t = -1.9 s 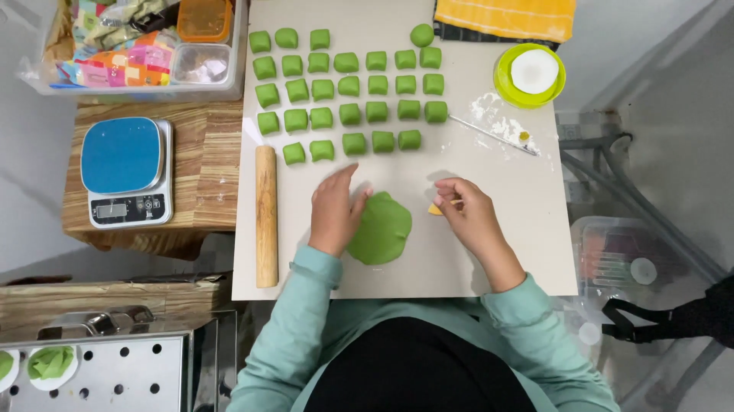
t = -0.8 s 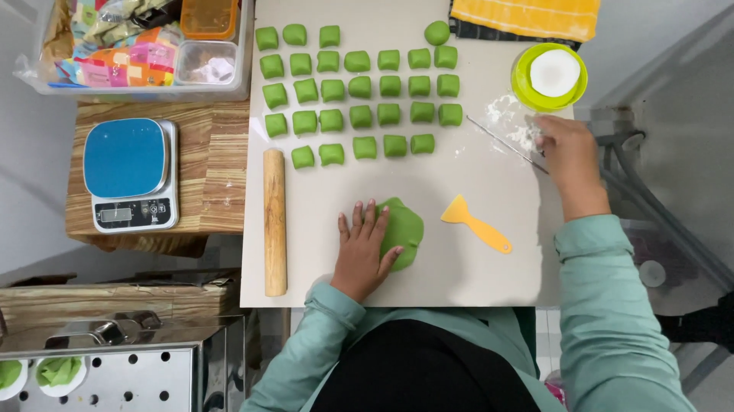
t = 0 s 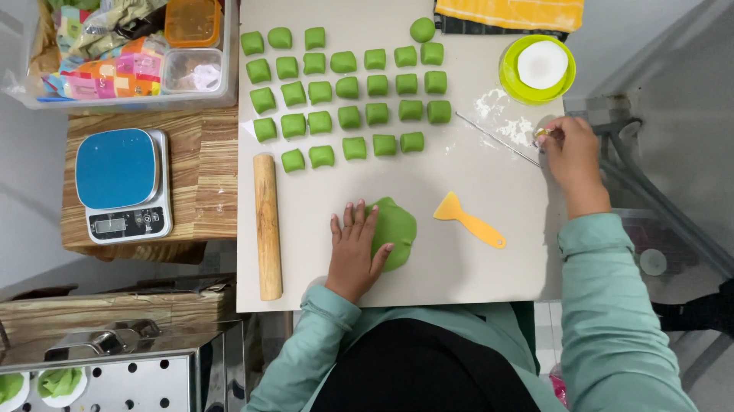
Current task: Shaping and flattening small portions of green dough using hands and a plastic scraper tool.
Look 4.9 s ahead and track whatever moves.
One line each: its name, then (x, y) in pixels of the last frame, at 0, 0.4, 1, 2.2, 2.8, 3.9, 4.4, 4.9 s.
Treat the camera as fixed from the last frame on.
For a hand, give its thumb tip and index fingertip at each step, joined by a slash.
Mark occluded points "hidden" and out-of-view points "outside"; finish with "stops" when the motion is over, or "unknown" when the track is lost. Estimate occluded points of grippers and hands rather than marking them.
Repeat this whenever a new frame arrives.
small yellowish floury scrap: (540, 134) hidden hidden hidden (528, 111) stops
right hand: (547, 137)/(548, 131) (544, 153)/(533, 141) (543, 152)/(538, 145) (534, 109)/(530, 102) (557, 126)/(543, 118) (565, 129)/(553, 131) (549, 103)/(534, 94) (531, 145)/(515, 140)

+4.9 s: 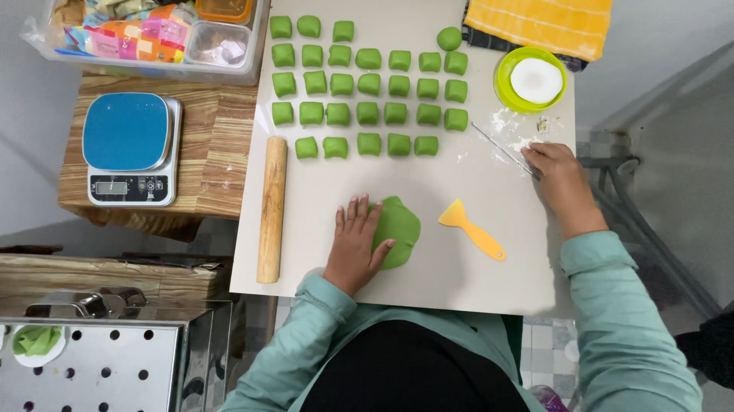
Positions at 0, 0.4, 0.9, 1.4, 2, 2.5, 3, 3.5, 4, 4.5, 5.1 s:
left hand: (394, 239)/(380, 205) (386, 239)/(376, 204) (380, 237)/(372, 203) (338, 231)/(344, 194) (329, 230)/(336, 195) (331, 230)/(338, 195) (335, 228)/(341, 193) (334, 227)/(342, 194) (339, 226)/(343, 193) stops
right hand: (540, 163)/(525, 157) (540, 161)/(530, 156) (563, 145)/(552, 142) (373, 252)/(361, 248) (356, 276)/(351, 238) (344, 246)/(345, 205) (364, 229)/(379, 191) (375, 259)/(382, 218) (349, 253)/(348, 217) (364, 225)/(371, 188) (379, 248)/(381, 210)

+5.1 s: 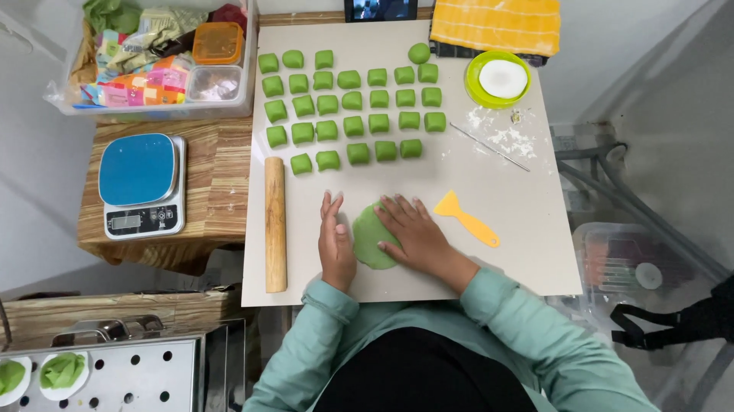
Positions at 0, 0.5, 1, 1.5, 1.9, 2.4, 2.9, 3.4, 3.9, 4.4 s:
orange plastic scraper: (467, 219) (467, 219) (467, 219) (467, 219) (467, 219) (467, 219) (466, 217) (473, 215) (507, 203) (447, 190)
left hand: (337, 222)/(340, 195) (338, 223)/(340, 196) (338, 221)/(340, 195) (352, 226)/(349, 199) (412, 251)/(398, 212) (426, 239)/(418, 204) (412, 271)/(414, 237) (420, 237)/(397, 203) (430, 267)/(429, 230) (405, 269)/(379, 224)
right hand: (378, 246)/(376, 212) (352, 255)/(342, 226) (368, 245)/(366, 207) (362, 272)/(351, 246) (418, 252)/(404, 233) (441, 240)/(428, 234) (472, 233)/(484, 215) (486, 233)/(495, 225) (530, 203)/(527, 201) (457, 170)/(456, 167)

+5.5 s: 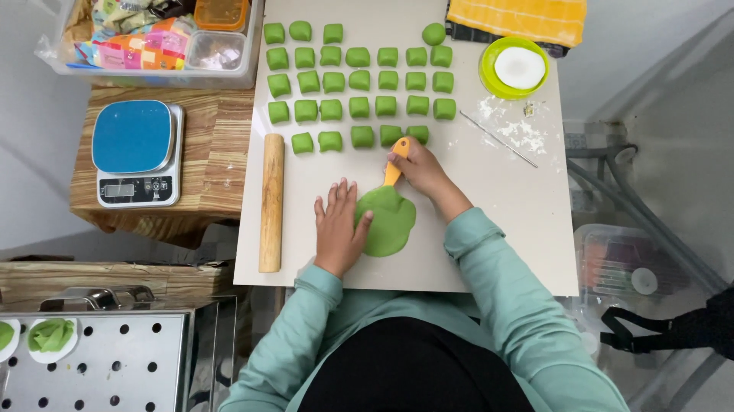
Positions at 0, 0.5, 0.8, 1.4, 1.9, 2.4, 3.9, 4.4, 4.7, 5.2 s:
orange plastic scraper: (395, 167) (396, 165) (377, 167) (349, 191) (420, 156) (442, 207) (387, 263) (379, 254) (379, 255) (408, 273)
left hand: (371, 209)/(355, 185) (368, 210)/(366, 190) (341, 196)/(332, 174) (315, 197)/(313, 173) (322, 198)/(321, 174) (405, 242)/(396, 200) (344, 210)/(346, 185) (349, 216)/(352, 186) (355, 250)/(370, 222) (374, 243)/(381, 231)
right hand: (385, 156)/(387, 153) (399, 145)/(397, 147) (375, 147)/(377, 147) (336, 180)/(338, 175) (424, 134)/(424, 130) (448, 192)/(450, 190) (402, 266)/(392, 281) (387, 253)/(372, 263) (391, 257)/(382, 270) (427, 281)/(422, 299)

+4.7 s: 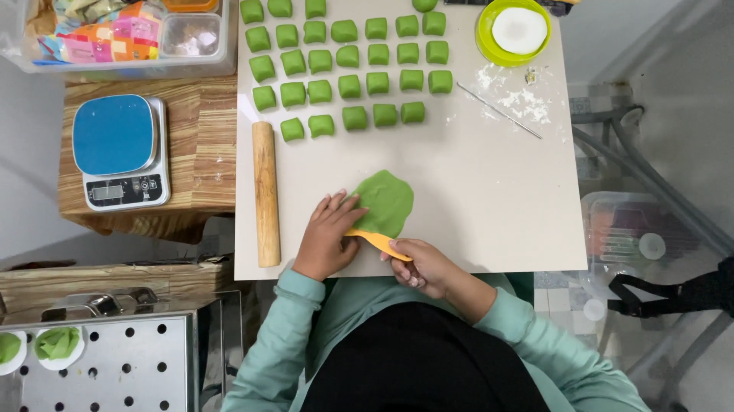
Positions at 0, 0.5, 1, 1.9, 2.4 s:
orange plastic scraper: (380, 241) (411, 258) (432, 262) (379, 231) (357, 216)
left hand: (354, 239)/(368, 209) (374, 230)/(380, 218) (387, 223)/(391, 216) (374, 204)/(383, 202) (373, 202)/(382, 198)
right hand: (392, 244)/(384, 257) (430, 266)/(426, 285) (447, 273)/(440, 291) (381, 237)/(379, 252) (360, 227)/(362, 245)

